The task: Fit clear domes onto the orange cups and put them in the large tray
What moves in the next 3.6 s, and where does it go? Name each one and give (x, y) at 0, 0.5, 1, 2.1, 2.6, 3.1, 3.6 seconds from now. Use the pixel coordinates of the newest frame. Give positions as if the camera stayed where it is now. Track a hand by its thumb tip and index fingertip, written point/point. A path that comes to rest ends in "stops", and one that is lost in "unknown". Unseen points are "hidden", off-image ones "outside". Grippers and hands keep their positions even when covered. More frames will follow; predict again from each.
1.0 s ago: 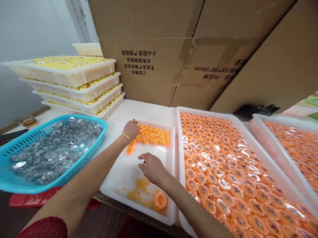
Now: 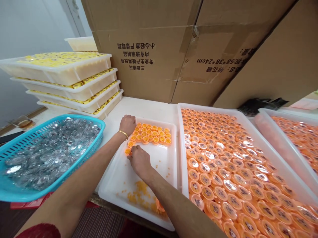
small orange cup: (128, 151) (137, 161) (157, 161) (159, 161) (160, 162) (162, 160) (163, 160)
small clear plastic piece: hidden (135, 146) hidden (151, 158) (153, 157) (154, 160) (156, 162)
left hand: (135, 123)/(136, 125) (134, 143)/(136, 141) (150, 155)/(152, 155) (149, 156)/(148, 155) (154, 159)/(154, 153) (154, 158)/(150, 160) (157, 163)/(154, 158)
right hand: (130, 156)/(132, 152) (144, 161)/(142, 162) (159, 164)/(161, 167) (160, 162)/(163, 164) (161, 162)/(164, 163) (163, 160)/(165, 162) (165, 161)/(167, 162)

